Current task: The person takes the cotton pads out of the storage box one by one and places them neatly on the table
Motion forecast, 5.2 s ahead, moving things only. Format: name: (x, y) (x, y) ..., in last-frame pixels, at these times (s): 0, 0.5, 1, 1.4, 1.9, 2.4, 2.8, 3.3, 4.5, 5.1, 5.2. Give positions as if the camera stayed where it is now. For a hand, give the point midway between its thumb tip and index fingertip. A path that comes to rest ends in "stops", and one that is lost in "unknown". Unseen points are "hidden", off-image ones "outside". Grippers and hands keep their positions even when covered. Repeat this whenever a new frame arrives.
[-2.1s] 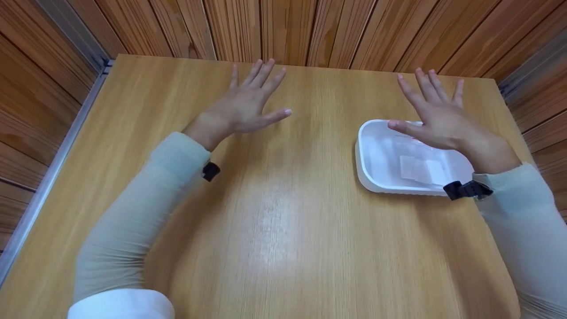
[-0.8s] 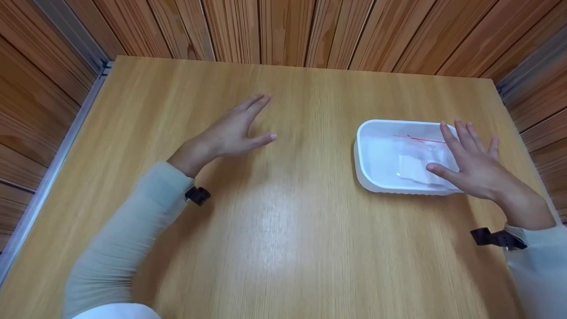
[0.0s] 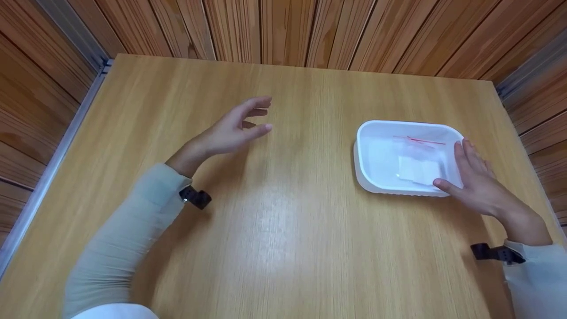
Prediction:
white plastic storage box: (411, 158) (411, 158) (411, 158) (410, 158) (407, 158) (399, 161) (389, 164) (384, 166) stops
left hand: (275, 113) (275, 118) (279, 121) (291, 118) (318, 111) (342, 112) (362, 118) (387, 124) (401, 134) (404, 149) (404, 149)
right hand: (450, 162) (451, 166) (451, 167) (450, 167) (446, 168) (438, 170) (428, 174) (422, 177) (421, 178) unknown

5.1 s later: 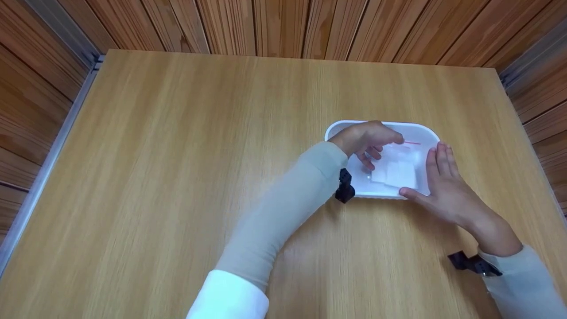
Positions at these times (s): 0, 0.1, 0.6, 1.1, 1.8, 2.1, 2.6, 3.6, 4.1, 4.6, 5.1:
left hand: (403, 142) (403, 142) (408, 141) (406, 143) (411, 151) (408, 151) (405, 151) (402, 149) (404, 145) (403, 145) (397, 139)

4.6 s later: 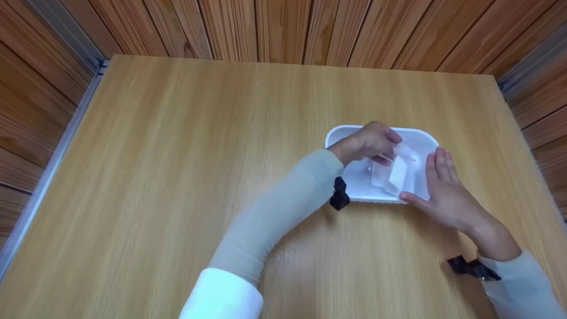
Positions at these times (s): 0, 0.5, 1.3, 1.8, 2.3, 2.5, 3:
cotton pad in a clear zip bag: (396, 166) (394, 160) (386, 150) (376, 145) (362, 142) (354, 138) (335, 128)
left hand: (403, 150) (396, 144) (386, 134) (376, 129) (362, 124) (354, 122) (334, 111)

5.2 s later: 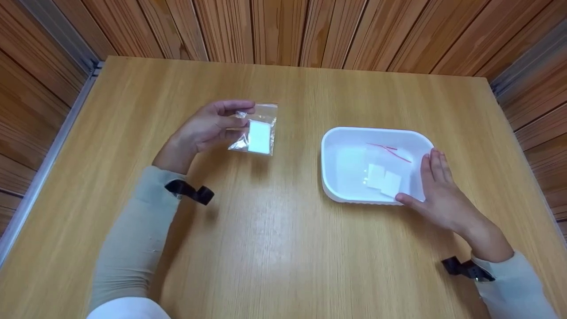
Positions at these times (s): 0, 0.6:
cotton pad in a clear zip bag: (256, 130) (232, 133)
left hand: (255, 114) (232, 118)

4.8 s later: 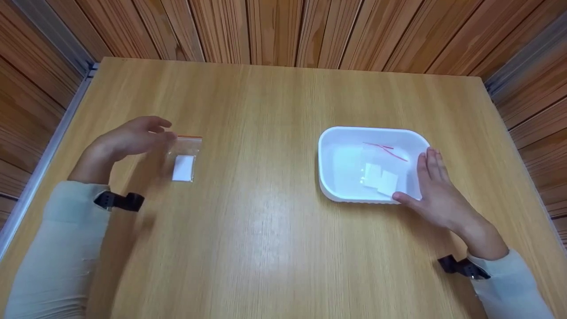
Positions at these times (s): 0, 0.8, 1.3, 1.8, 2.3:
left hand: (178, 130) (184, 113) (190, 107) (199, 104) (208, 102)

